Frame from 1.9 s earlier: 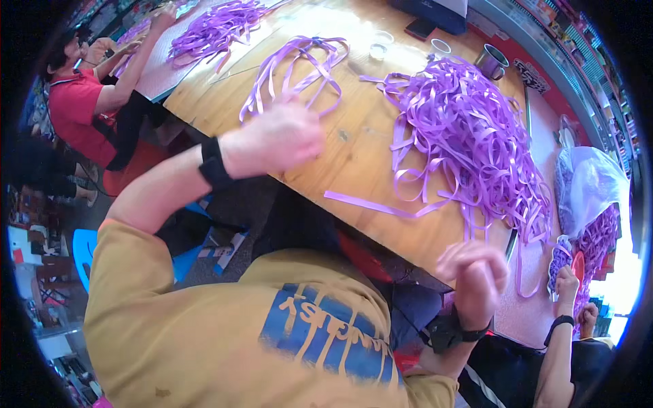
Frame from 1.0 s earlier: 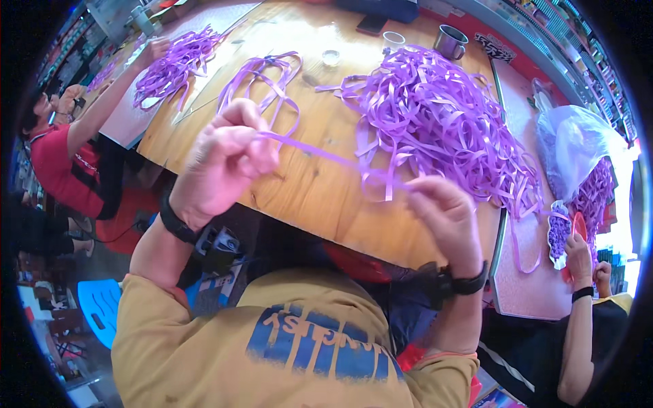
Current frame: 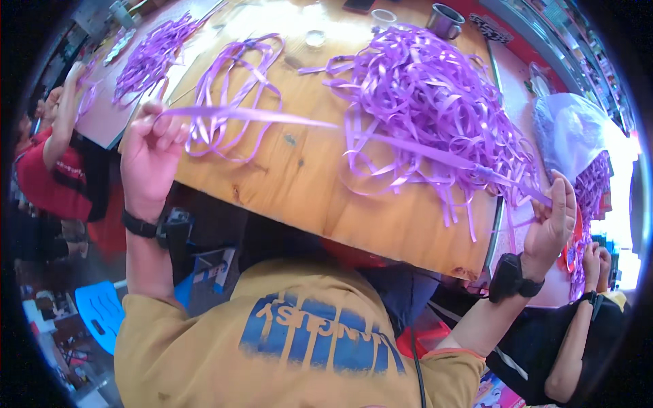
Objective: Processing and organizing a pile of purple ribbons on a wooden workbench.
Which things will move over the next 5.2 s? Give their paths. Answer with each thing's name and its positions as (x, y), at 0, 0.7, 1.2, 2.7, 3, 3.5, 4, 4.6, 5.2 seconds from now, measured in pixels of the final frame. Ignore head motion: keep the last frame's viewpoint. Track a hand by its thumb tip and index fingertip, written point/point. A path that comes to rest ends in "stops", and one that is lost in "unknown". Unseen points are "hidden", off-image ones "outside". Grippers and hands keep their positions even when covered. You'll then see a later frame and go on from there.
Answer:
purple satin ribbon: (352, 131) (465, 102) (439, 118) (398, 131) (398, 134) (409, 128) (405, 133) (404, 138) (406, 128)
right hand: (560, 179)/(555, 169) (550, 204)/(546, 197) (449, 130)/(436, 96) (402, 135)/(400, 126) (403, 135)/(406, 130) (411, 136)/(416, 125) (407, 140)/(414, 129) (405, 144)/(415, 138) (405, 139)/(414, 131)

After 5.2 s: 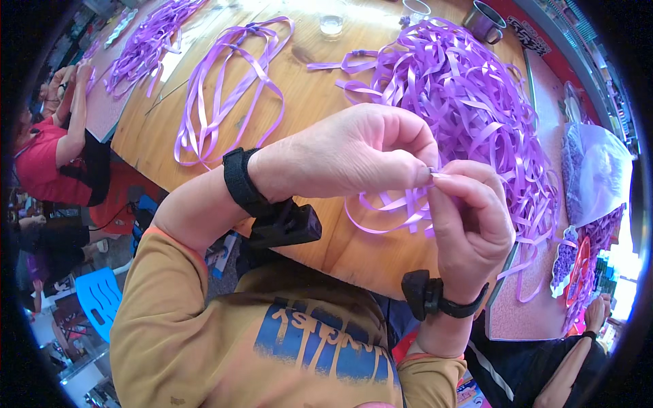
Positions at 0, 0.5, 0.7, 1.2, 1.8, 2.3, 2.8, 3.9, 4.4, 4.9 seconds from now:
purple satin ribbon: (432, 175) (433, 183) (434, 186) (439, 173) (437, 177) (402, 153) (396, 150) (443, 147) (437, 140) (436, 141)
left hand: (428, 179)/(427, 171) (428, 182)/(427, 179) (429, 193)/(427, 182) (422, 175)/(428, 166) (561, 69)/(551, 67) (518, 69)/(509, 62) unknown
right hand: (428, 187)/(442, 182) (429, 191)/(443, 189) (431, 191)/(444, 188) (443, 176)/(453, 168) (443, 164)/(442, 158) (405, 151)/(404, 144) (395, 150)/(395, 144) (445, 138)/(445, 136) (440, 134)/(439, 132) (441, 137)/(439, 132)

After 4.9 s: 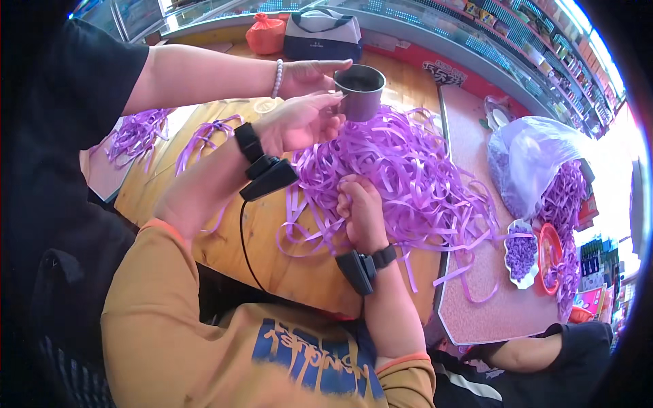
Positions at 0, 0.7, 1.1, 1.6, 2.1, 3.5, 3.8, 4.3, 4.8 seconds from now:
purple satin ribbon: (343, 188) (352, 193) (331, 204) (323, 208) (318, 206) (316, 212) (304, 203) (302, 199) (339, 218)
left hand: (340, 97)/(343, 106) (239, 119)/(248, 115) (316, 201)/(323, 195) (311, 209)/(314, 204) (306, 204)/(307, 200) (311, 213)/(306, 204) (298, 203)/(302, 199) (294, 188)/(303, 199) (319, 226)/(323, 229)
right hand: (345, 184)/(344, 181) (358, 193)/(361, 184) (332, 206)/(339, 195) (324, 213)/(326, 204) (316, 212)/(323, 203) (317, 214)/(320, 216) (311, 206)/(311, 205) (308, 203)/(311, 208) (406, 177)/(393, 175)

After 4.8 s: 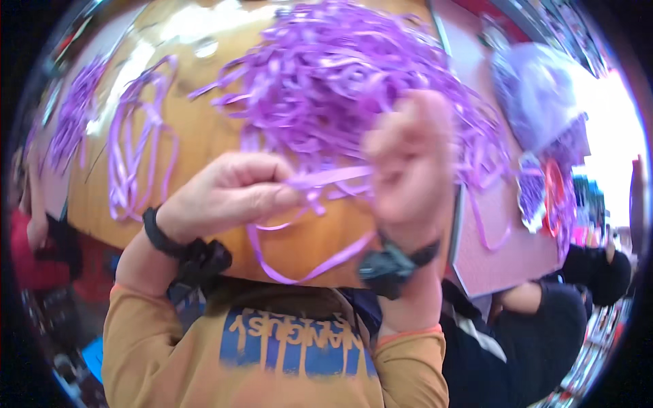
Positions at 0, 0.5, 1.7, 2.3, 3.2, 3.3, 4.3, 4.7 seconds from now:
purple satin ribbon: (326, 178) (283, 114) (276, 133) (286, 146) (281, 156) (281, 156) (279, 158) (274, 162)
left hand: (296, 194)/(303, 193) (223, 122)/(234, 120) (271, 146)/(264, 144) (225, 34)/(211, 40) (266, 164)/(272, 157) (267, 164)/(271, 158) (264, 163)/(274, 168) (263, 167)/(273, 171)
right hand: (431, 105)/(411, 102) (530, 127)/(522, 130) (286, 142)/(274, 126) (297, 141)/(290, 142) (285, 164)/(285, 164) (285, 163)/(285, 163) (287, 166)/(281, 147) (275, 169)/(278, 158)

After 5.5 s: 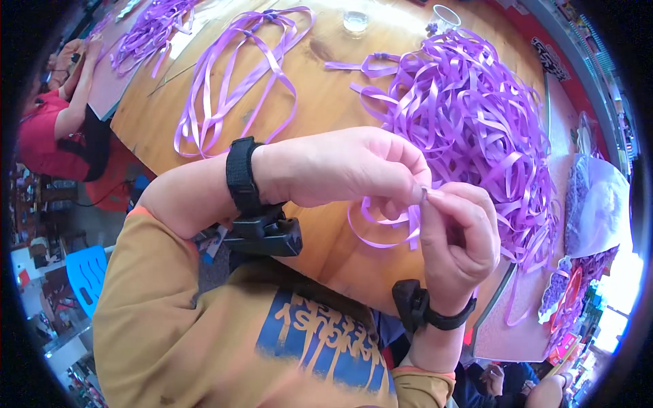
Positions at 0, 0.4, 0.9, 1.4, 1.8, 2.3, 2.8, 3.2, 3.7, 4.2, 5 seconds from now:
purple satin ribbon: (424, 194) (430, 198) (436, 199) (426, 192) (425, 194) (425, 201) (418, 197) (417, 195) (400, 116) (359, 126) (397, 94)
left hand: (420, 196)/(419, 200) (421, 200)/(431, 190) (430, 193)/(436, 191) (410, 185)/(414, 182) (407, 176)/(415, 174) (412, 184)/(421, 177) (394, 181)/(410, 175) (405, 168)/(406, 167) (312, 11)/(317, 8) (426, 215)/(446, 193) (142, 40)/(160, 40)
right hand: (431, 200)/(435, 195) (431, 200)/(444, 194) (434, 203)/(447, 200) (424, 200)/(430, 192) (434, 197)/(424, 190) (434, 201)/(425, 204) (425, 202)/(422, 209) (425, 199)/(420, 195) (485, 183)/(468, 162) (497, 186)/(455, 150) (592, 317)/(596, 305)

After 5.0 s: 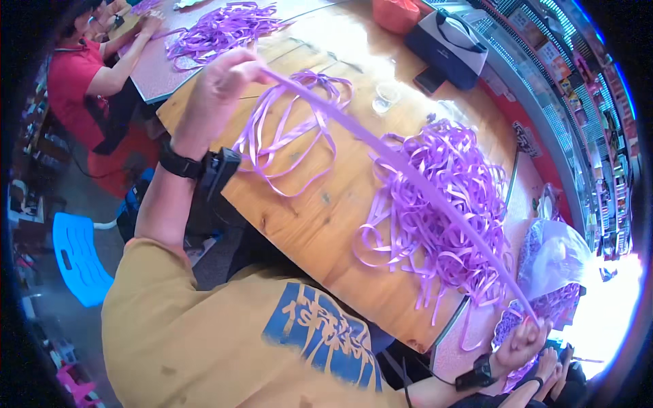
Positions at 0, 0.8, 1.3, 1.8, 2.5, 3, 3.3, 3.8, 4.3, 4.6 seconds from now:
purple satin ribbon: (408, 171) (355, 217) (341, 288) (345, 268) (371, 242) (399, 267) (401, 267) (421, 298) (416, 298) (410, 296)
left hand: (264, 71)/(272, 77) (226, 109)/(237, 104) (285, 221)/(300, 205) (347, 232)/(359, 223) (205, 106)/(214, 101) (210, 99)/(216, 93) (246, 106)/(253, 103) (408, 299)/(420, 292) (402, 296)/(414, 293) (403, 293)/(408, 288)
right hand: (539, 330)/(541, 321) (495, 354)/(498, 342) (475, 323)/(472, 318) (390, 261)/(383, 242) (508, 327)/(515, 312) (503, 353)/(510, 341) (498, 344)/(508, 330) (415, 307)/(430, 299) (409, 307)/(423, 303) (404, 303)/(416, 300)

